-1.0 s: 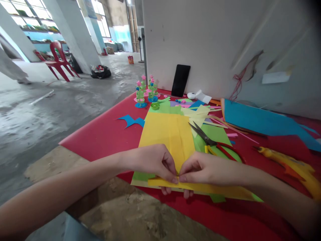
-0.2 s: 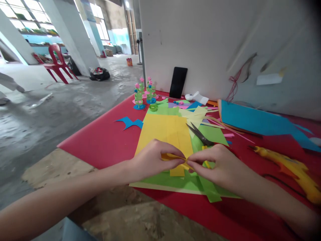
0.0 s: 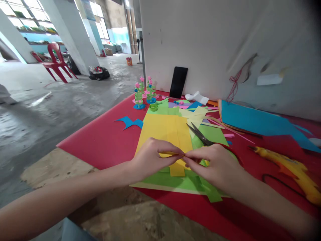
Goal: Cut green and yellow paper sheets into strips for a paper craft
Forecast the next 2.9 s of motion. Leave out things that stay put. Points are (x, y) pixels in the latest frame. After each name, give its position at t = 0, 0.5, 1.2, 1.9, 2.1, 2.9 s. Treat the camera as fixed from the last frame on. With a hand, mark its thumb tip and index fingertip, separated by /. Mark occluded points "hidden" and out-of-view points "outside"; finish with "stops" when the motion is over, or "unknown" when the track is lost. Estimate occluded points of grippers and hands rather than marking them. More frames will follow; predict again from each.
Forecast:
long yellow paper strip: (185, 159) (183, 153) (185, 151) (186, 140) (188, 135) (184, 139)
left hand: (178, 156)/(184, 157) (172, 147)/(176, 147) (179, 153)/(180, 155) (172, 139)/(172, 144) (167, 132)/(168, 137) (171, 137)/(171, 144)
right hand: (188, 158)/(184, 164) (187, 155)/(187, 164) (192, 153)/(186, 149) (209, 142)/(209, 143) (218, 142)/(218, 142) (193, 139)/(186, 136)

